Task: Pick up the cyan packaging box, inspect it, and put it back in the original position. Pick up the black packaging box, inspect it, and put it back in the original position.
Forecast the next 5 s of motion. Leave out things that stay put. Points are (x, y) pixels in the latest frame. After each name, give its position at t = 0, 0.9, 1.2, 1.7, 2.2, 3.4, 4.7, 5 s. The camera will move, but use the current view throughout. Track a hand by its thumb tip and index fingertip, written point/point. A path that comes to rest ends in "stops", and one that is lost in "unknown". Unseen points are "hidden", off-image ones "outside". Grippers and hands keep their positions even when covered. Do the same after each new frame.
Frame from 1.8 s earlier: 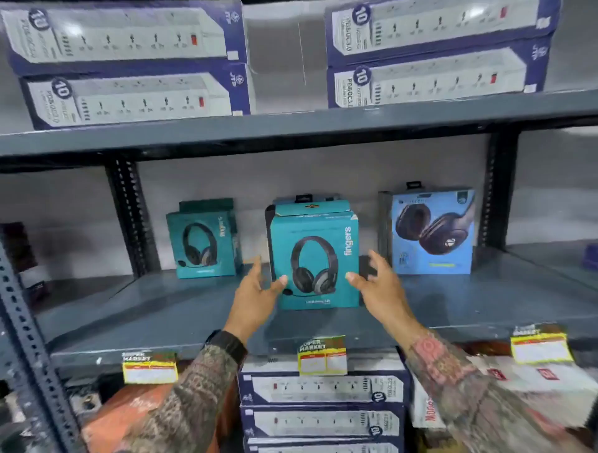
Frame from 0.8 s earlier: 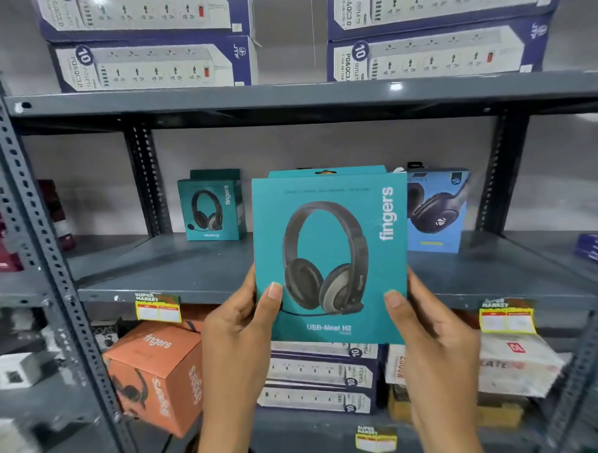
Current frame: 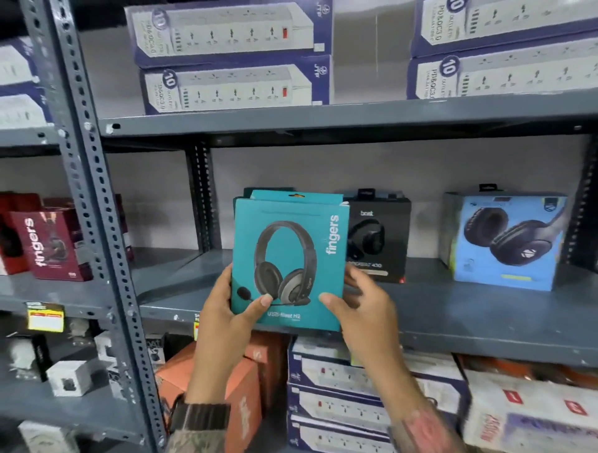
cyan Fingers headset box: (289, 262) (256, 242) (234, 202) stops
black boAt Rockerz headphone box: (376, 239) (376, 239) (376, 239) (376, 239) (376, 239) (393, 220) (258, 255) (257, 257)
left hand: (267, 299)/(251, 264) (236, 262)/(223, 245) (224, 253)/(204, 229) (359, 248)/(352, 227) (473, 251)/(463, 236) (348, 241)/(341, 223) (235, 278)/(220, 249) (232, 279)/(214, 254)
right hand: (323, 296)/(332, 264) (270, 264)/(280, 249) (301, 261)/(313, 238) (425, 264)/(434, 243) (527, 261)/(540, 244) (405, 255)/(402, 237) (294, 270)/(300, 244) (291, 272)/(296, 248)

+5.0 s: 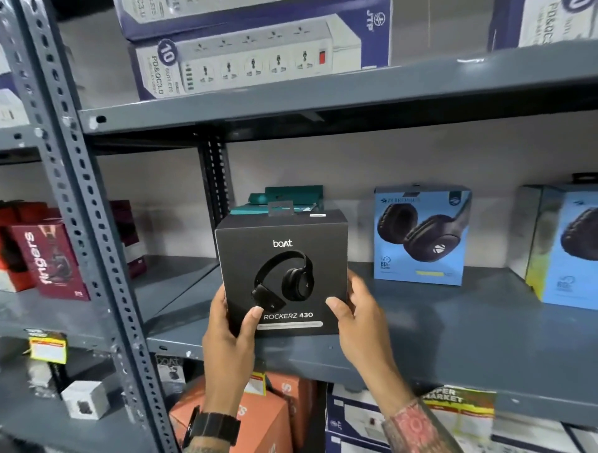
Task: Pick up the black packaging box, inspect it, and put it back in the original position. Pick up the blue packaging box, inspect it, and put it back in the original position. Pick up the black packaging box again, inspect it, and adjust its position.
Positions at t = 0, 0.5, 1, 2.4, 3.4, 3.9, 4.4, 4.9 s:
black boAt Rockerz headphone box: (284, 275) (266, 274) (266, 274) (266, 274) (266, 274) (266, 274) (286, 274) (370, 299)
blue Zebronics headphone box: (570, 248) (570, 248) (570, 248) outside (438, 253) (453, 252) stops
left hand: (256, 309)/(232, 277) (333, 297)/(329, 281) outside/(596, 259) (552, 398)/(525, 336) (399, 273)/(399, 260) (365, 320)/(352, 291) (246, 317)/(235, 282) (303, 348)/(298, 301)
right hand: (331, 299)/(335, 267) (475, 283)/(479, 255) outside outside (483, 282)/(483, 273) (417, 319)/(416, 292) (331, 311)/(338, 271) (446, 353)/(464, 311)

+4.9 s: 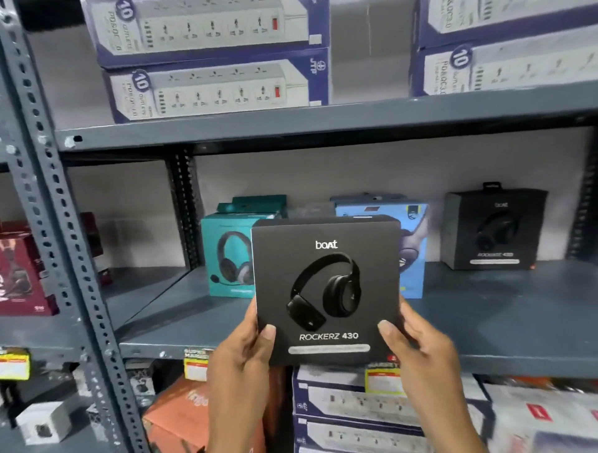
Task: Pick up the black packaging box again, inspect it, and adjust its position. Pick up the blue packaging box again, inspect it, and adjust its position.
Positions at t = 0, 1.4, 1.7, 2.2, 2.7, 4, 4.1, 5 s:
black boAt Rockerz headphone box: (327, 291) (508, 245) (504, 243) (508, 242) (566, 268) outside stops
blue Zebronics headphone box: (407, 245) (407, 245) (407, 245) (407, 245) (407, 245) (407, 245) (407, 245) (369, 248)
second black boAt Rockerz headphone box: (495, 229) (495, 229) (498, 194) (500, 195) (547, 204) (504, 251) stops
left hand: (268, 332)/(262, 292) (508, 264)/(452, 243) (505, 269)/(484, 250) (494, 269)/(483, 258) (550, 307)/(518, 281) (389, 302)/(376, 273) (369, 284)/(344, 253) (357, 271)/(353, 255)
right hand: (381, 325)/(395, 293) (553, 267)/(566, 244) (543, 265)/(533, 246) (545, 264)/(537, 253) outside (487, 328)/(492, 308) (442, 298)/(453, 267) (384, 274)/(388, 254)

